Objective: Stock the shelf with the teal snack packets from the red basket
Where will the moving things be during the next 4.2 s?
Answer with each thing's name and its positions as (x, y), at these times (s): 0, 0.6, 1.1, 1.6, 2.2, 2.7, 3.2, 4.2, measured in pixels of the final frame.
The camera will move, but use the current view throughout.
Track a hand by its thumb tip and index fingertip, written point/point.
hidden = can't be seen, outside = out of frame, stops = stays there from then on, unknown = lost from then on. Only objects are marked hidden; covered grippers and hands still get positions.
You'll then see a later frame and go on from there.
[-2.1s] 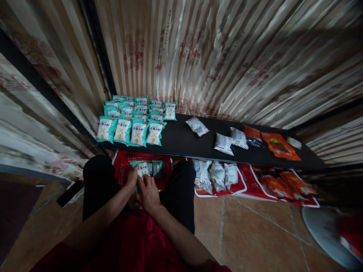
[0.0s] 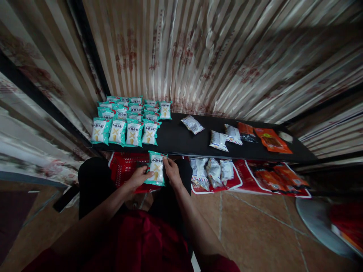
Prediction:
teal snack packet: (156, 168) (167, 158) (172, 147) (175, 138) (174, 129) (174, 120) (170, 115) (168, 115)
left hand: (157, 173)/(154, 170) (168, 162)/(166, 160) (172, 153)/(169, 150) (171, 143)/(169, 139) (171, 139)/(169, 130) (173, 130)/(170, 122) (171, 126)/(167, 117) (168, 127)/(167, 119)
right hand: (164, 157)/(161, 160) (173, 161)/(169, 160) (177, 149)/(175, 149) (179, 140)/(177, 140) (177, 131)/(176, 131) (177, 123)/(176, 123) (174, 117)/(172, 118) unknown

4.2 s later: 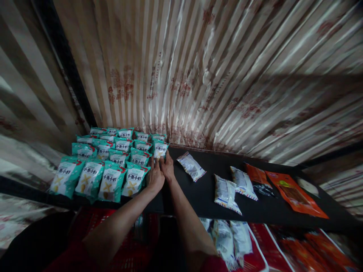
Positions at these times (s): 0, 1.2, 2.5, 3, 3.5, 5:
teal snack packet: (139, 224) (139, 224) (139, 224) (139, 224) (136, 218) (119, 231)
left hand: (158, 171)/(157, 159) (153, 204)/(157, 200) (131, 243)/(135, 237) unknown

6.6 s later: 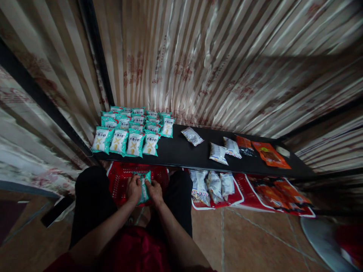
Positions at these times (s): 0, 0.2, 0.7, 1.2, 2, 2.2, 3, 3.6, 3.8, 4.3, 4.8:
teal snack packet: (143, 187) (143, 187) (143, 184) (140, 183) (141, 184) (141, 184) (146, 184) (156, 179) (162, 174) (168, 165) (174, 155)
right hand: (146, 180)/(147, 182) (146, 180)/(148, 182) (148, 179)/(145, 180) (146, 184)/(142, 179) (146, 181)/(144, 185) (145, 184)/(144, 187) (150, 187)/(151, 182) (160, 181)/(159, 180) (166, 176)/(163, 175) (173, 168)/(168, 166) (176, 158)/(174, 158)

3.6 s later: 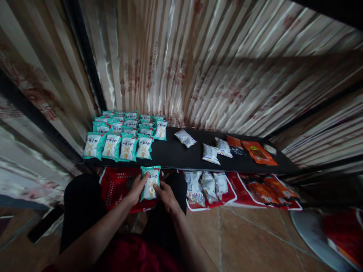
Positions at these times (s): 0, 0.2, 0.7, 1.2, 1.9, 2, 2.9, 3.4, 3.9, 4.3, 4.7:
teal snack packet: (150, 182) (156, 177) (161, 167) (166, 157) (168, 147) (167, 146) (163, 136) (161, 135) stops
left hand: (149, 173)/(150, 175) (152, 175)/(152, 175) (159, 172)/(157, 170) (163, 162)/(161, 160) (165, 158)/(163, 150) (165, 158)/(163, 149) (164, 152)/(162, 142) (164, 151)/(161, 141) (163, 153)/(160, 141) stops
right hand: (154, 184)/(152, 183) (159, 179)/(157, 178) (166, 170)/(161, 169) (169, 160)/(167, 160) (170, 150)/(169, 151) (169, 149)/(168, 150) (165, 139)/(163, 138) (163, 137)/(163, 133) unknown

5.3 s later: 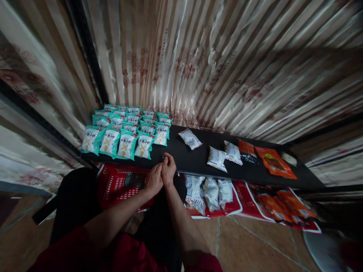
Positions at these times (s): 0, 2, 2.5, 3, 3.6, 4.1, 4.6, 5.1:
teal snack packet: (136, 181) (134, 178) (136, 179) (134, 180) (132, 184) (130, 186) (129, 189) (130, 189)
left hand: (160, 173)/(164, 164) (131, 181)/(131, 180) (127, 174)/(126, 176) (126, 177)/(122, 176) (127, 179)/(126, 181) (125, 178)/(125, 181) (125, 180)/(125, 182) (126, 181)/(126, 184)
right hand: (167, 158)/(164, 154) (140, 172)/(138, 174) unknown

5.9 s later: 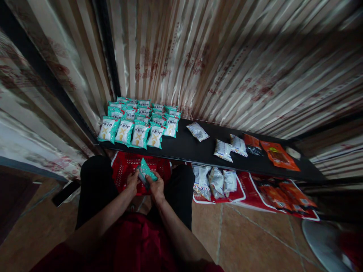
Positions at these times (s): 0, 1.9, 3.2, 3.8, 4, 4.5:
teal snack packet: (146, 172) (139, 172) (150, 177) (165, 164) (169, 160) (172, 155)
right hand: (147, 175)/(150, 172) (137, 195)/(134, 182) (154, 178)/(151, 177) (167, 167)/(166, 165) (171, 163)/(169, 161) (177, 156)/(172, 156)

